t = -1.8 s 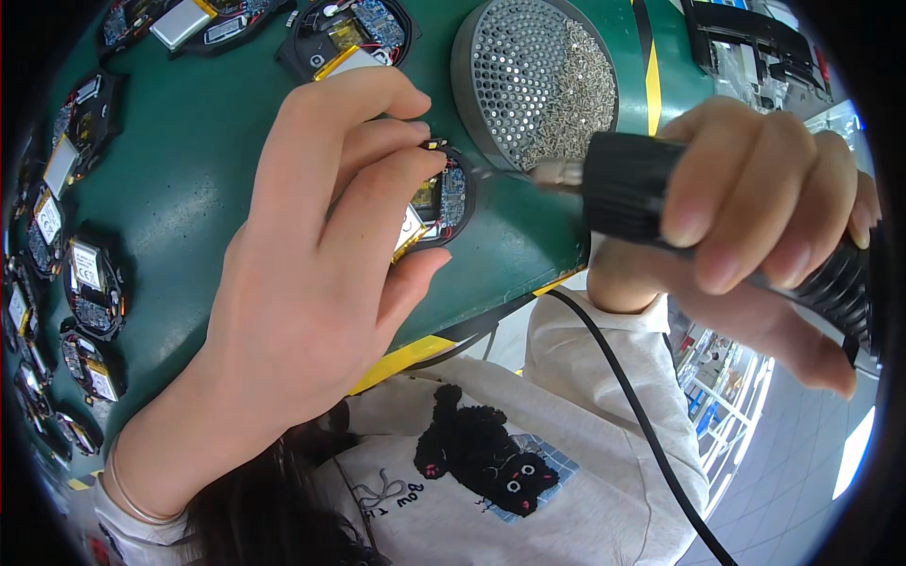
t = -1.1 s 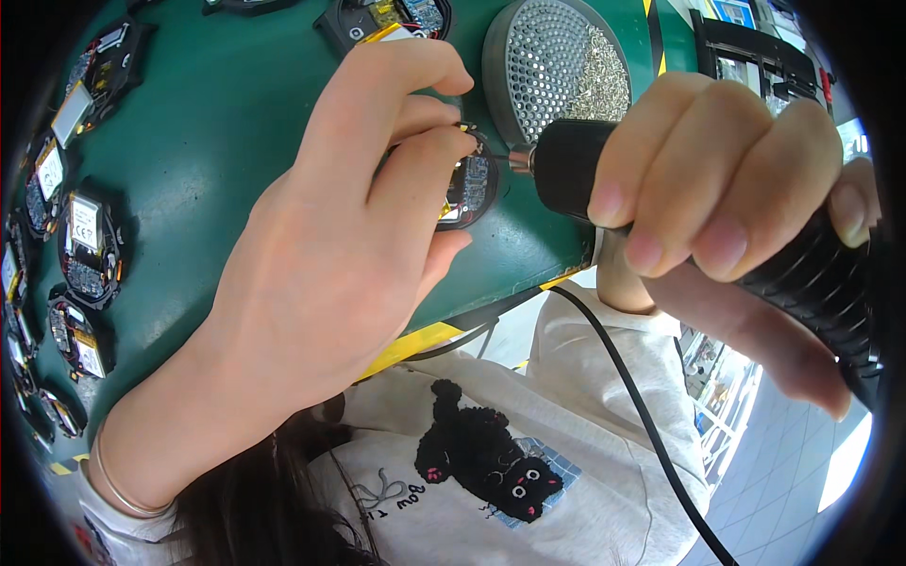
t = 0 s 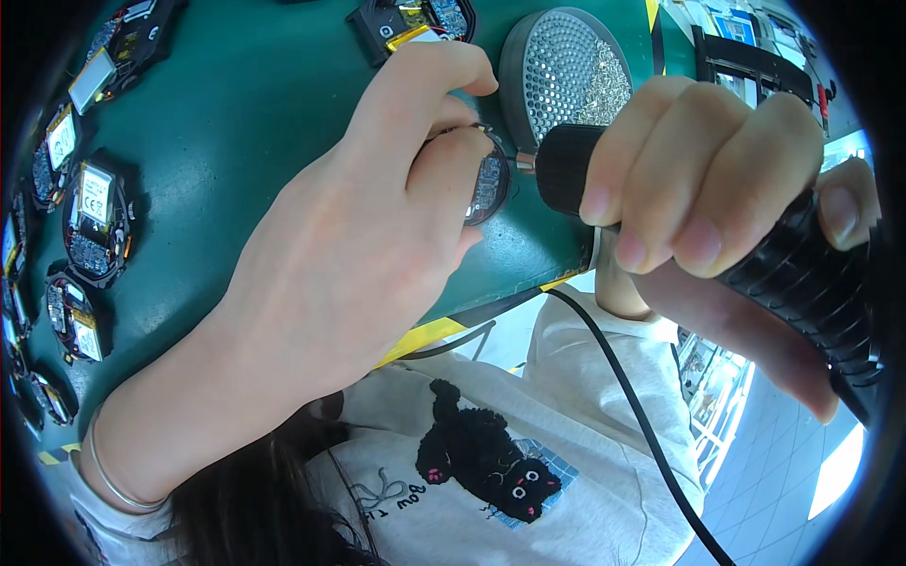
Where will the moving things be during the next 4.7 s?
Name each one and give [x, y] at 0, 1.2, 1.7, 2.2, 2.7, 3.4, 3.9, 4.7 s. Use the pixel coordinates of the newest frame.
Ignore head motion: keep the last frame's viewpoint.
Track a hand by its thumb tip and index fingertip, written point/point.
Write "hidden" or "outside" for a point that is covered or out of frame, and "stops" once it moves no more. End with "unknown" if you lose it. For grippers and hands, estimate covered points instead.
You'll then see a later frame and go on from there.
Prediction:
black electric screwdriver: [694, 212] [622, 302] [707, 227] [768, 178] [775, 167] [597, 260] [602, 287] [589, 306]
round black watch module: [460, 177] [370, 201] [451, 34] [299, 55] stops
round black watch module: [99, 219] [99, 219] [99, 219] [272, 160] [463, 148] [393, 210] [345, 259] [377, 273]
round black watch module: [127, 42] [127, 42] [127, 42] [214, 111] [251, 195] stops
round black watch module: [57, 153] [57, 153] [57, 153] [86, 166] [162, 189] stops
left hand: [445, 235]/[488, 157] [375, 289]/[386, 279] [459, 195]/[446, 181] [244, 268]/[177, 129] [447, 232]/[477, 156] [315, 234]/[347, 182] [336, 279]/[363, 241] [335, 300]/[371, 254]
right hand: [805, 403]/[779, 214] [733, 436]/[746, 317] [779, 362]/[785, 226] [825, 323]/[839, 169] [837, 323]/[851, 164] [681, 449]/[761, 289] [683, 439]/[738, 297] [691, 453]/[686, 335]

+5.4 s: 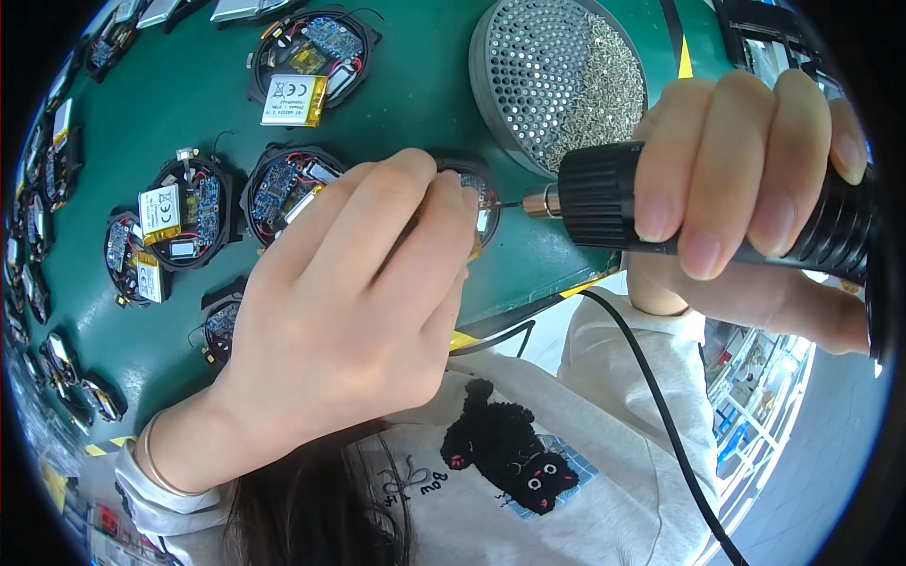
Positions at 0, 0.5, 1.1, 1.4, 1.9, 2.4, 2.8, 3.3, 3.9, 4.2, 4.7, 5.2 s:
black electric screwdriver: [708, 205] [716, 217] [727, 222] [713, 223] [699, 223] [604, 273] [519, 343] [632, 221] [690, 234] [672, 265] [592, 299] [581, 319]
round black watch module: [447, 209] [444, 200] [450, 203] [455, 198] [444, 201] [379, 238] [364, 241] [343, 245] [332, 246] [332, 246] [348, 240] [358, 239]
left hand: [429, 270]/[453, 203] [446, 237]/[464, 202] [483, 263]/[491, 190] [442, 260]/[463, 190] [428, 277]/[445, 199] [383, 310]/[382, 238] [362, 331]/[361, 251] [308, 293]/[354, 253] [352, 288]/[344, 278] [361, 297]/[349, 283] [355, 294]/[340, 254] [367, 296]/[358, 246]

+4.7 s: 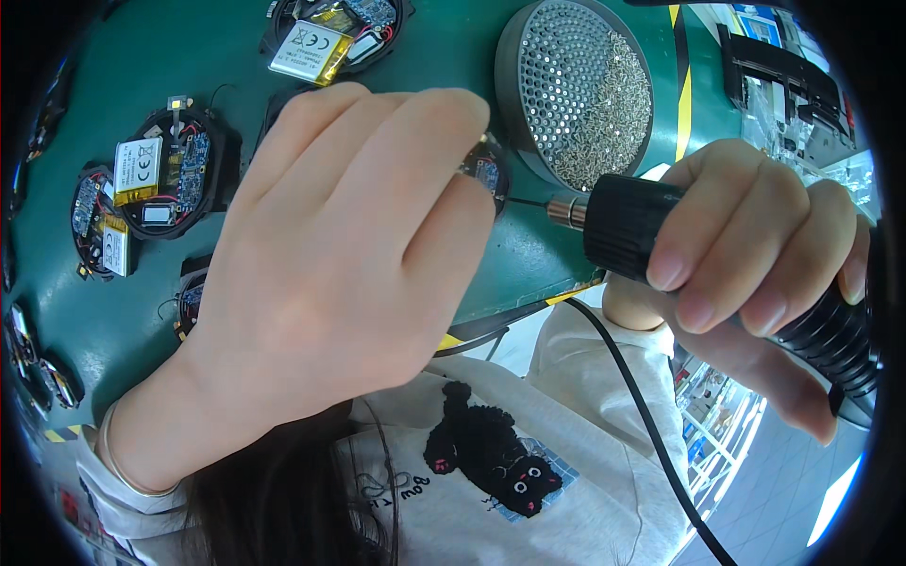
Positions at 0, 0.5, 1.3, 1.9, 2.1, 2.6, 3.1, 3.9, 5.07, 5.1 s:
black electric screwdriver: [715, 262] [716, 275] [723, 259] [731, 181] [755, 177] [738, 230] [739, 235] [710, 247] [732, 249] [727, 254]
round black watch module: [460, 177] [467, 179] [475, 174] [483, 188] [472, 183] [476, 178] [482, 178] [458, 179] [457, 126] [458, 123]
left hand: [433, 248]/[459, 187] [443, 252]/[475, 184] [448, 241]/[498, 169] [447, 235]/[511, 175] [438, 233]/[508, 164] [441, 233]/[506, 155] [453, 241]/[512, 164] [446, 246]/[490, 164] [425, 237]/[448, 215] [424, 241]/[445, 220]
right hand: [795, 464]/[844, 312] [766, 492]/[839, 347] [769, 478]/[852, 329] [808, 383]/[831, 215] [811, 417]/[865, 235] [802, 457]/[863, 307] [806, 447]/[871, 301] unknown

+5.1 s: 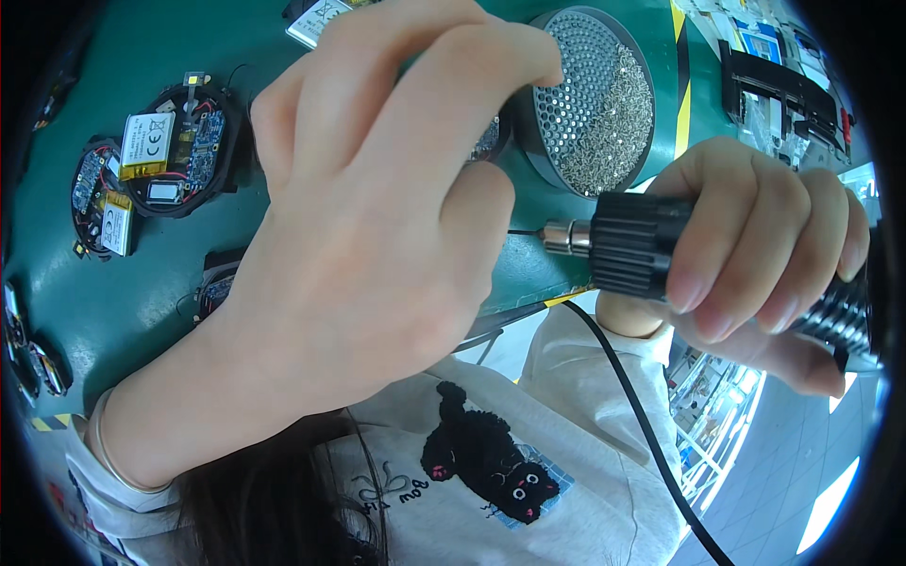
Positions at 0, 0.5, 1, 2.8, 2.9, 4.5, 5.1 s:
black electric screwdriver: [715, 262] [717, 280] [703, 288] [737, 233] [738, 231] [703, 256] [682, 290]
round black watch module: [467, 127] [464, 120] [454, 109] [411, 7] stops
round black watch module: hidden hidden hidden [459, 195] [459, 194] [483, 203] [488, 204]
left hand: [426, 239]/[451, 218] [418, 238]/[439, 221] [421, 242]/[445, 222] [433, 260]/[456, 206] [432, 258]/[456, 207] [439, 268]/[478, 187] [451, 266]/[490, 194]
right hand: [845, 395]/[836, 274] [823, 430]/[837, 314] [799, 460]/[830, 337] [824, 416]/[835, 283] [824, 413]/[834, 280] [791, 432]/[823, 284] [718, 477]/[788, 349]

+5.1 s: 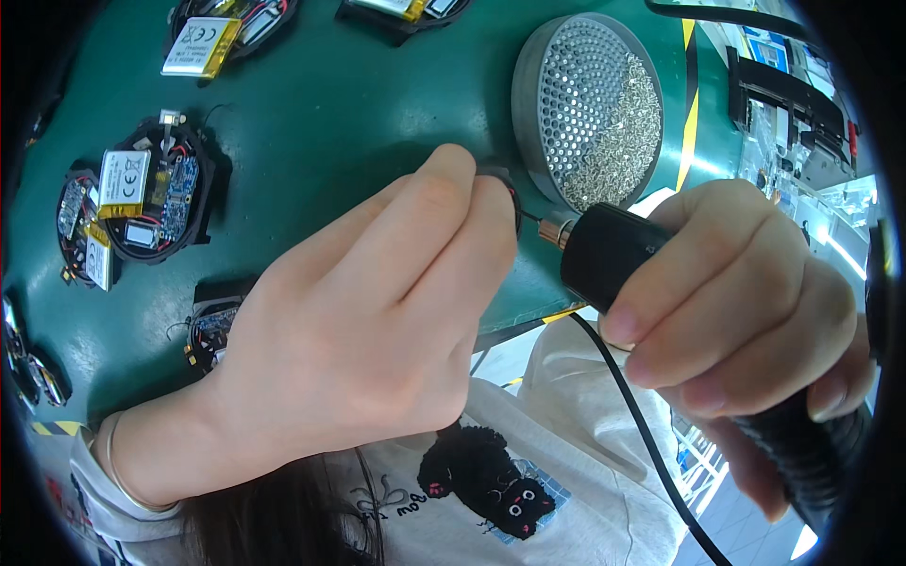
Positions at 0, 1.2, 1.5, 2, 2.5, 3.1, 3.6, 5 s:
black electric screwdriver: [701, 325] [731, 221] [728, 299] [714, 352] [728, 307] [755, 232] [756, 282] [783, 191]
round black watch module: [474, 212] [487, 216] [489, 227] [451, 214] [444, 213] [444, 215] [446, 213] [380, 58]
left hand: [431, 282]/[474, 201] [426, 267]/[494, 219] [434, 282]/[500, 229] [395, 282]/[461, 214] [428, 275]/[467, 204] [409, 284]/[450, 204] [427, 276]/[452, 205] [343, 427]/[291, 150]
right hand: [718, 531]/[820, 416] [768, 462]/[829, 307] [788, 484]/[818, 366] unknown

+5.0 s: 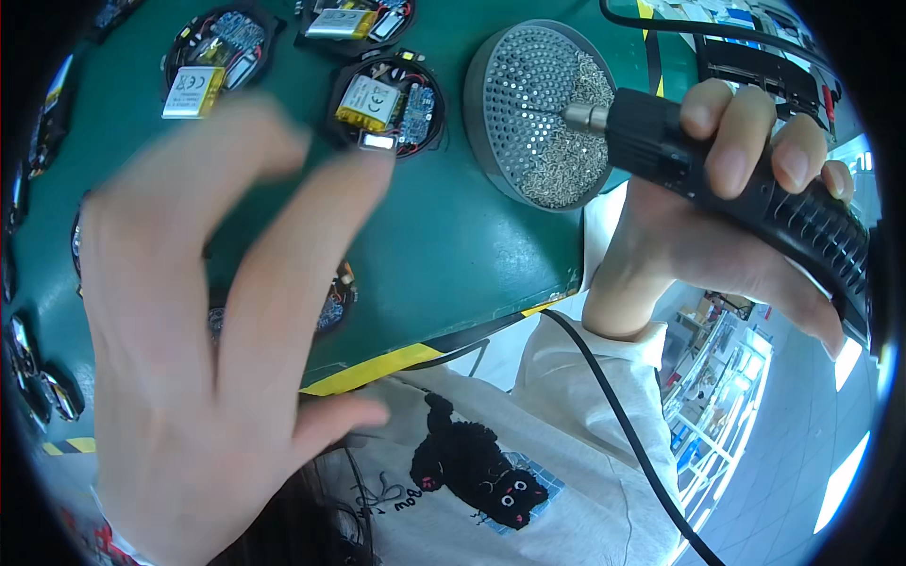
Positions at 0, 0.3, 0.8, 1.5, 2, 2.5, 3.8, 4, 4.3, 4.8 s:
black electric screwdriver: [729, 170] [709, 191] [701, 199] [694, 263] [676, 255] [658, 282] [722, 209] [704, 250] [691, 260] [674, 283]
round black watch module: [311, 297] [325, 272] [409, 214] [425, 207] [427, 194] [429, 193] [435, 203] [439, 196] stops
left hand: [367, 394]/[333, 176] [305, 354]/[325, 275] [393, 276]/[441, 206] [376, 288]/[424, 201] [374, 280]/[432, 193] [377, 291]/[432, 195] [395, 250]/[466, 196] [406, 248]/[453, 185] [414, 251]/[450, 190] [412, 252]/[450, 193]
right hand: [815, 371]/[848, 203] [790, 381]/[840, 196] [774, 413]/[841, 218] [776, 477]/[838, 315] [742, 505]/[779, 352] [721, 515]/[750, 366] [822, 421]/[819, 245] [783, 467]/[825, 309] [767, 483]/[832, 310] [733, 512]/[796, 378]

